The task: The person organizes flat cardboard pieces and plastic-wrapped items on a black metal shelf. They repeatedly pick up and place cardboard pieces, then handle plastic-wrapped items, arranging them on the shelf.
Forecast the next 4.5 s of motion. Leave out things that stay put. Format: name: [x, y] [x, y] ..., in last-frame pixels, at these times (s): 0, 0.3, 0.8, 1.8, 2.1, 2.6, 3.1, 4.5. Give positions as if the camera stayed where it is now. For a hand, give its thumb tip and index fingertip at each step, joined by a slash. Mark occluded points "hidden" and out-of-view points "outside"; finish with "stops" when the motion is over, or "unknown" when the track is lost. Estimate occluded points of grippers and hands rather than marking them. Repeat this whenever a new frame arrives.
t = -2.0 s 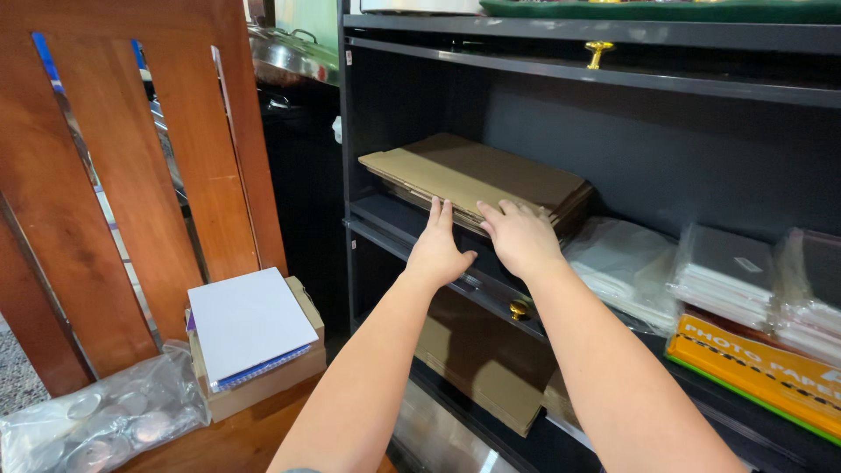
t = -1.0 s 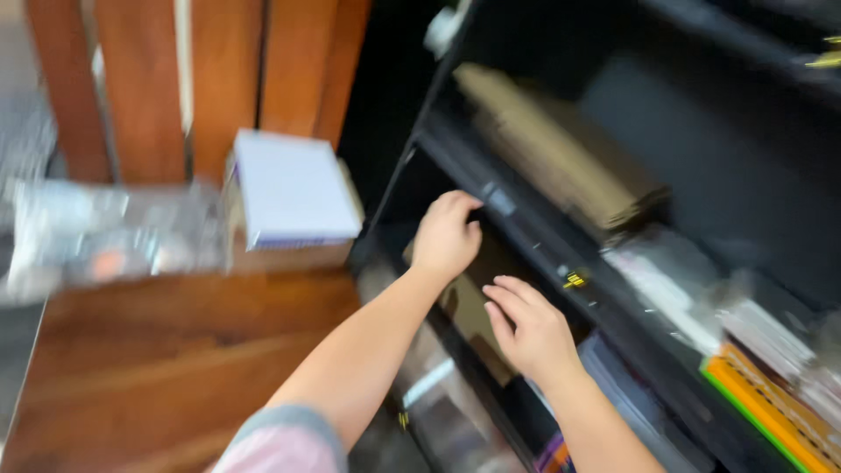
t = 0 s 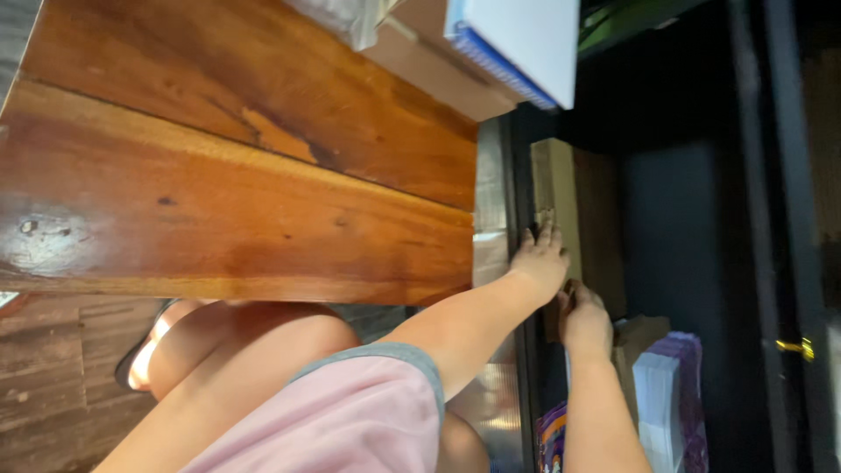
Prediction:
flat brown cardboard piece: [581, 230] [584, 226] [595, 226] [608, 226] [603, 226] [601, 218] [645, 254] outside
left hand: [564, 275]/[570, 261] [567, 297]/[566, 258] [574, 283]/[586, 257] [589, 270]/[604, 244] [582, 243]/[606, 214] [615, 249]/[627, 249] [717, 284]/[724, 300] outside
right hand: [558, 290]/[572, 278] [560, 291]/[571, 278] [579, 290]/[588, 277] [605, 305]/[614, 281] [601, 308]/[613, 284] [613, 330]/[619, 297] [711, 430]/[735, 404] outside

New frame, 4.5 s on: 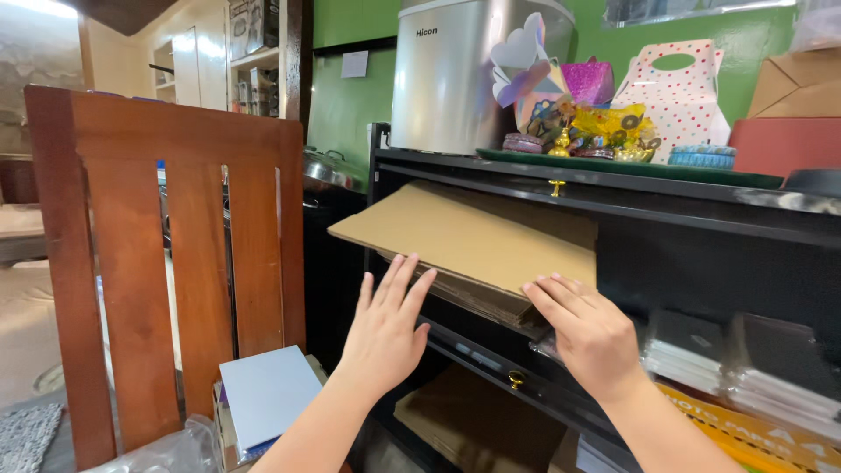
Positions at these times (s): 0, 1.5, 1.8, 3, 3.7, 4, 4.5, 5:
flat brown cardboard piece: [473, 239] [476, 264] [477, 262] [472, 278] stops
left hand: [425, 332]/[434, 280] [475, 330]/[455, 283] [480, 326]/[456, 282] [442, 323]/[423, 295] [436, 453]/[419, 432] outside/[436, 459] outside/[450, 472] outside/[450, 470]
right hand: [574, 308]/[530, 295] [503, 298]/[487, 290] [507, 296]/[488, 287] [464, 352]/[461, 343] [497, 466]/[493, 461] outside outside outside

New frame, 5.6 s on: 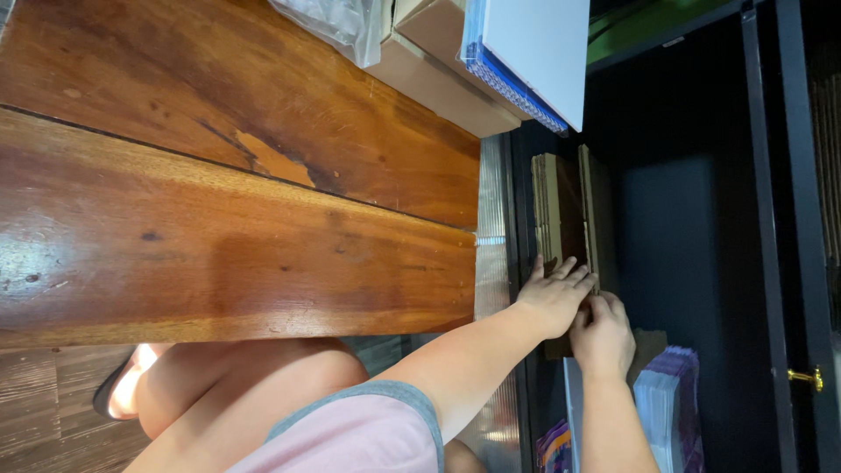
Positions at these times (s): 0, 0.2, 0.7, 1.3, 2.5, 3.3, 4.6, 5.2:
flat brown cardboard piece: [598, 236] [598, 235] [597, 235] [586, 238] [638, 236] outside outside outside
left hand: [576, 307]/[602, 280] [570, 303]/[600, 280] [585, 287]/[608, 265] [587, 252]/[603, 240] [766, 277]/[800, 282] unknown
right hand: [583, 309]/[586, 302] [592, 319]/[605, 293] [593, 322]/[605, 290] [584, 323]/[595, 289] [699, 403]/[713, 355] outside outside outside

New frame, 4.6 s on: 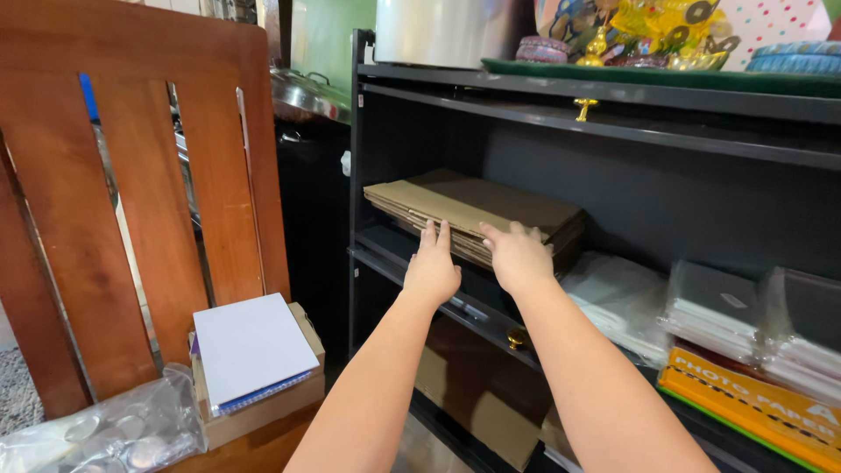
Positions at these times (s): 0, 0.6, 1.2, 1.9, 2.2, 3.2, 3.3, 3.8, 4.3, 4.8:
flat brown cardboard piece: [476, 204] [474, 207] [476, 206] [471, 225] stops
flat brown cardboard piece: [480, 401] [480, 401] [480, 401] [480, 401] [480, 401] [472, 373] [473, 373] [470, 371] [472, 369] [471, 358]
left hand: [458, 275]/[445, 229] [470, 284]/[445, 236] [478, 282]/[453, 234] [472, 284]/[444, 248] [417, 313]/[395, 287] [435, 425]/[434, 410] [435, 426]/[433, 408] [436, 426]/[435, 405] [437, 431]/[437, 414] [432, 421]/[424, 388]
right hand: [486, 241]/[478, 232] [481, 248]/[485, 238] [488, 247]/[496, 236] [481, 256]/[491, 245] [436, 370]/[436, 354] [478, 448]/[481, 437] [476, 445]/[481, 433] [475, 429]/[479, 419] [478, 430]/[480, 419] [480, 419]/[473, 406]

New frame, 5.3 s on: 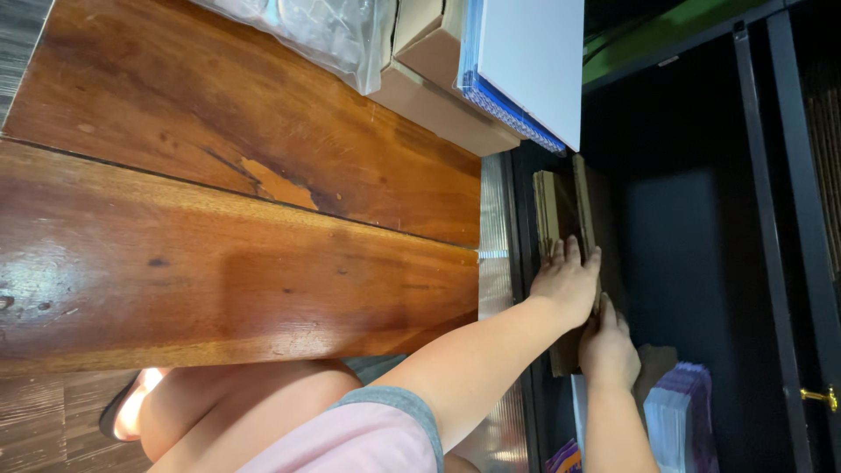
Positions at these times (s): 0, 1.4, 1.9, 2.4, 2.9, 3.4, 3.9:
flat brown cardboard piece: [597, 250] [672, 257] [808, 377] outside outside outside outside
left hand: [586, 296]/[599, 257] [724, 302]/[728, 313] outside unknown
right hand: [592, 323]/[607, 298] [677, 418]/[701, 374] outside outside outside outside outside

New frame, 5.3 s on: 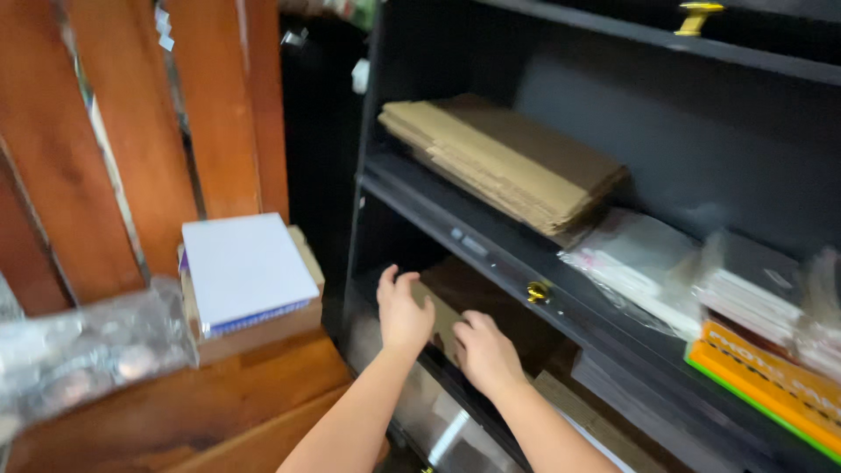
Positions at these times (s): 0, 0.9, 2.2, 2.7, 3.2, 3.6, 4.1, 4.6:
flat brown cardboard piece: [467, 305] [471, 319] [483, 301] [476, 302] [471, 317] [469, 329] [453, 314] [423, 217]
left hand: [428, 300]/[419, 277] [459, 393]/[433, 353] [435, 372]/[438, 339] [421, 365]/[423, 333] [392, 334]/[401, 338] [388, 321]/[397, 323] [371, 281]/[379, 285] [352, 210]/[368, 189]
right hand: [454, 346]/[456, 342] [468, 393]/[468, 381] [489, 383]/[490, 349] [490, 378]/[488, 353] [481, 395]/[479, 370] [490, 401]/[493, 378] [520, 397]/[522, 361] [566, 339]/[542, 282]

